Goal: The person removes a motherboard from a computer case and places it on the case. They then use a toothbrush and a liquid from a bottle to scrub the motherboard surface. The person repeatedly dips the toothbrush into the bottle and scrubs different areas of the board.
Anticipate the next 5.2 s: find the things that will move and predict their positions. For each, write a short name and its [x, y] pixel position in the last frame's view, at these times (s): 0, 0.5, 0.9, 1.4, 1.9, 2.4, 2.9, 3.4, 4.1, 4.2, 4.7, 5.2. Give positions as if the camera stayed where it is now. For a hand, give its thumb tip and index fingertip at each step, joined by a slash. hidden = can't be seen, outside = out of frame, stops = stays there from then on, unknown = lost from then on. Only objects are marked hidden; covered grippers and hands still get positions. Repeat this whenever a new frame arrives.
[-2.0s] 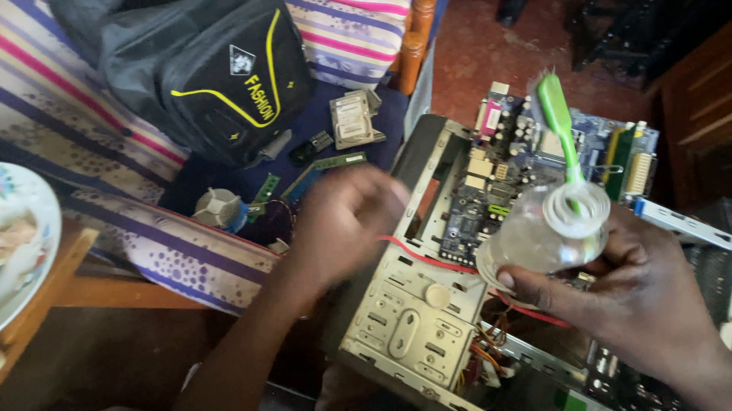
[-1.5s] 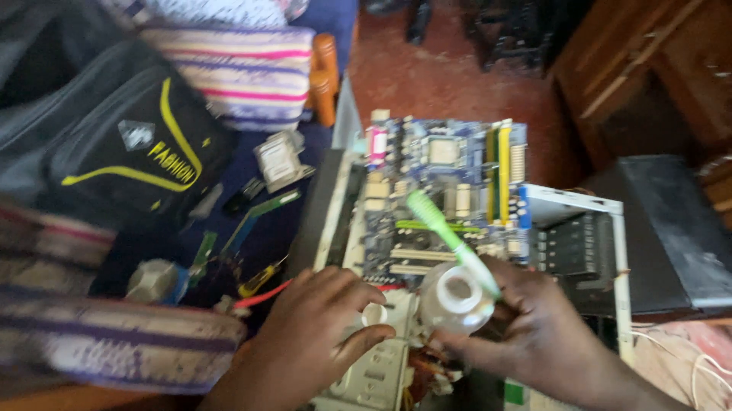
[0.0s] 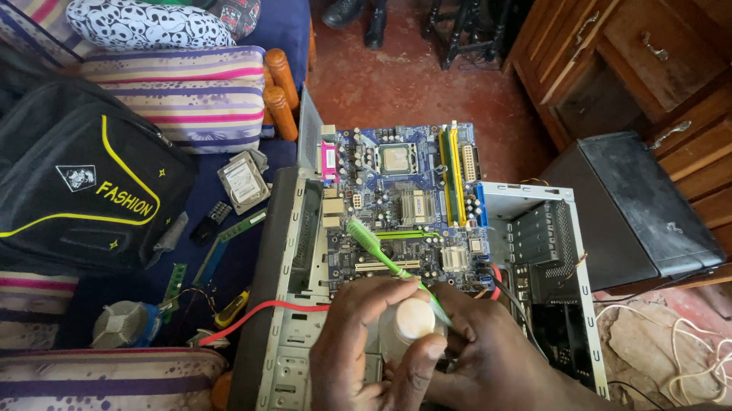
green and white toothbrush: [403, 275] [397, 274] [401, 287] [512, 314] [464, 315] [527, 245] [533, 142] [534, 146] [532, 134] [532, 128] [523, 116] [496, 92]
clear plastic bottle: [406, 335] [397, 342] [374, 336] [372, 317] [317, 304] [414, 275] [385, 228] [386, 231] stops
white bottle cap: [414, 319] [405, 326] [315, 298] [343, 297] [414, 310] [388, 231] [346, 168] [348, 171] [348, 172] stops
left hand: [433, 337]/[418, 285] [431, 343]/[412, 305] [320, 318]/[338, 286] [361, 323]/[359, 275] [435, 339]/[417, 294] [407, 246]/[397, 222] [356, 164]/[368, 187] [355, 164]/[369, 185] [352, 169]/[366, 187] [351, 168]/[363, 186] [353, 171]/[365, 188] [353, 175]/[363, 190]
right hand: [406, 361]/[412, 329] [400, 337]/[418, 337] [459, 322]/[426, 309] [557, 297]/[532, 301] [470, 320]/[484, 323] [558, 238]/[558, 262] [555, 134]/[557, 148] [555, 136]/[556, 153] [553, 123]/[559, 142] [551, 124]/[559, 143] [539, 115]/[535, 120] [516, 82]/[504, 68]

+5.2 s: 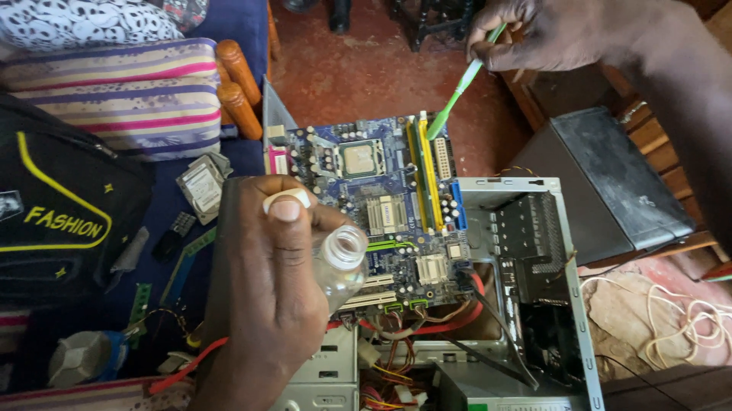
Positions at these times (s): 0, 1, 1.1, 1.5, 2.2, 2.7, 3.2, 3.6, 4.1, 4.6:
green and white toothbrush: [469, 74] [462, 80] [466, 74] [480, 73] [576, 192] [478, 268] [445, 297] [461, 314] [460, 318] [443, 327]
clear plastic bottle: [337, 269] [329, 274] [328, 270] [321, 267] [311, 287] [386, 314] [377, 340] [399, 354] [400, 347] [393, 351]
white bottle cap: [286, 200] [277, 203] [274, 198] [266, 195] [260, 208] [322, 235] [329, 303] [358, 338] [350, 326] [341, 336]
left hand: [286, 204]/[311, 211] [273, 206]/[303, 215] [275, 206]/[306, 218] [266, 197]/[292, 207] [249, 220]/[285, 212] [298, 247]/[356, 240] [334, 328]/[356, 281] [361, 351]/[398, 301] [394, 326]/[358, 308] [376, 346]/[351, 313]
right hand: [489, 62]/[476, 47] [473, 68]/[461, 60] [477, 72]/[466, 69] [503, 67]/[492, 67] [594, 219]/[560, 245] [390, 383]/[451, 344] [382, 397]/[442, 363] [402, 400]/[456, 371] [406, 395]/[459, 371] [399, 402]/[404, 316]

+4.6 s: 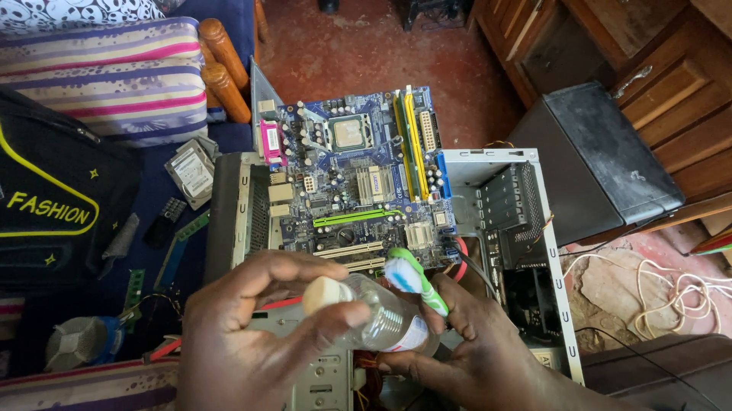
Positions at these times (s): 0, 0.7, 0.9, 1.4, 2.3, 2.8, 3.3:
white bottle cap: [326, 298] [335, 285] [330, 283] [322, 293] [328, 304] [323, 300] [333, 309]
left hand: [360, 306]/[335, 278] [327, 298]/[348, 252] [320, 301]/[340, 256] [353, 292]/[312, 293] [356, 314]/[316, 302] [349, 335]/[315, 245] [357, 330]/[334, 242]
right hand: [386, 364]/[390, 285] [388, 361]/[419, 320] [387, 362]/[405, 315] [385, 361]/[419, 316] [393, 363]/[406, 312] [383, 364]/[443, 333] [391, 369]/[449, 334]

